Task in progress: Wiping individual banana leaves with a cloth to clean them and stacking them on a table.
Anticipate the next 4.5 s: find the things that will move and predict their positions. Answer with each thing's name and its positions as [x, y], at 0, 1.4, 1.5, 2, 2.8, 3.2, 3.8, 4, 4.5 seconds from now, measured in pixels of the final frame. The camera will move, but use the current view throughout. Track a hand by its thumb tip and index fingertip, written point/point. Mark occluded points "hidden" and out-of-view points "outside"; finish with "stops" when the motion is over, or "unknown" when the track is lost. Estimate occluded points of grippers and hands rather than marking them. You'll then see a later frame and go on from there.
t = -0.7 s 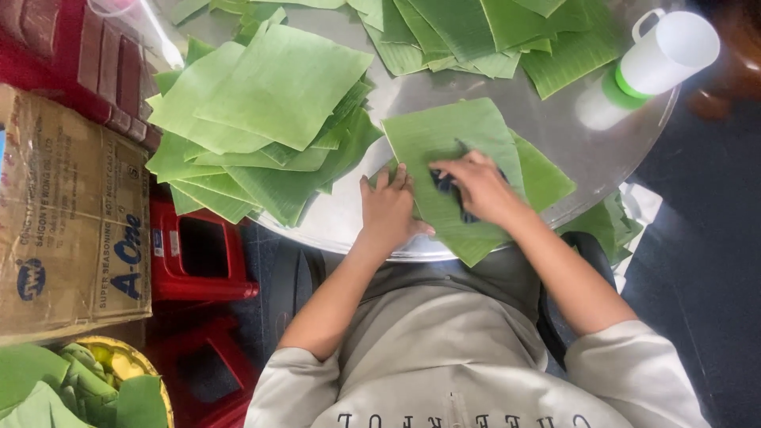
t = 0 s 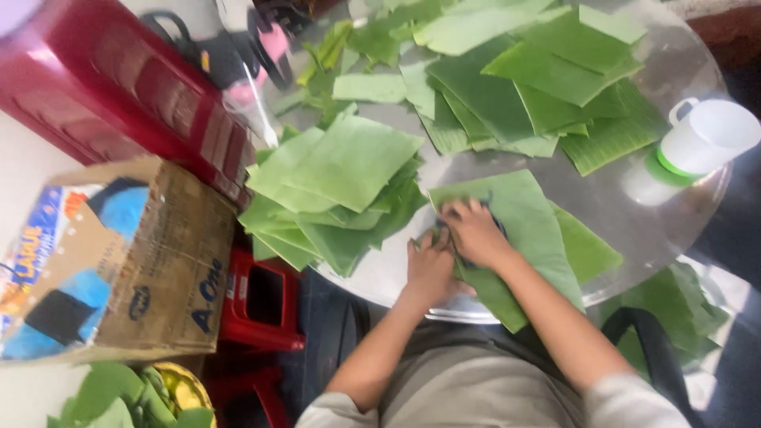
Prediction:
dark blue cloth: [478, 224] [490, 239] [495, 220] [589, 235] [736, 276] [445, 227] [497, 205] [473, 277] [584, 245]
square green banana leaf: [509, 247] [502, 251] [498, 252] [502, 249] [543, 220] [487, 257] [481, 260] [490, 249] [438, 200]
left hand: [472, 293]/[453, 242] [468, 297]/[452, 249] [467, 298]/[453, 250] [472, 303]/[473, 281] [447, 187]/[459, 187] [424, 211]/[430, 209] [425, 214]/[433, 212] [427, 213]/[433, 212] [361, 173]/[373, 167]
right hand: [452, 231]/[442, 220] [472, 233]/[463, 222] [487, 211]/[478, 198] [595, 231]/[576, 216] outside [463, 240]/[448, 228] [475, 213]/[465, 205] [475, 286]/[458, 277] [587, 240]/[581, 225]

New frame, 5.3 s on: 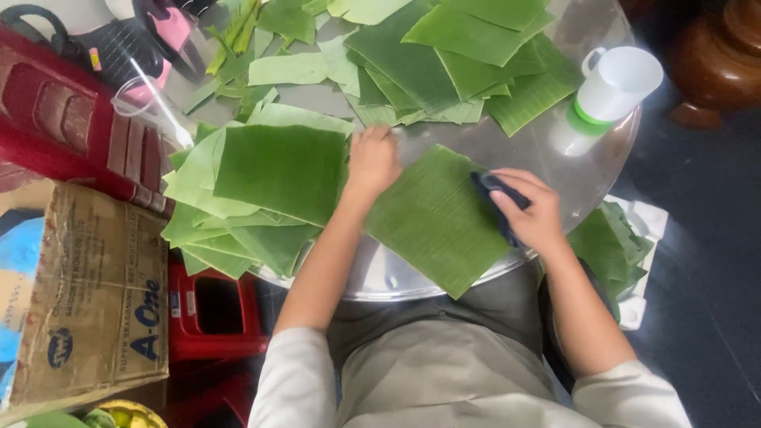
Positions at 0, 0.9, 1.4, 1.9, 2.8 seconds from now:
dark blue cloth: [502, 202] [549, 202] [561, 358] [453, 249] [396, 163]
long dark green banana leaf: [402, 62] [404, 50] [431, 164] [432, 199] [450, 200]
left hand: [394, 154]/[398, 143] [427, 118]/[432, 113] [434, 216]/[436, 215] [436, 282]/[433, 276] [381, 197]/[368, 169]
right hand: [492, 190]/[493, 178] [544, 195]/[554, 175] [552, 379]/[522, 342] [457, 262]/[448, 247] [386, 178]/[377, 160]

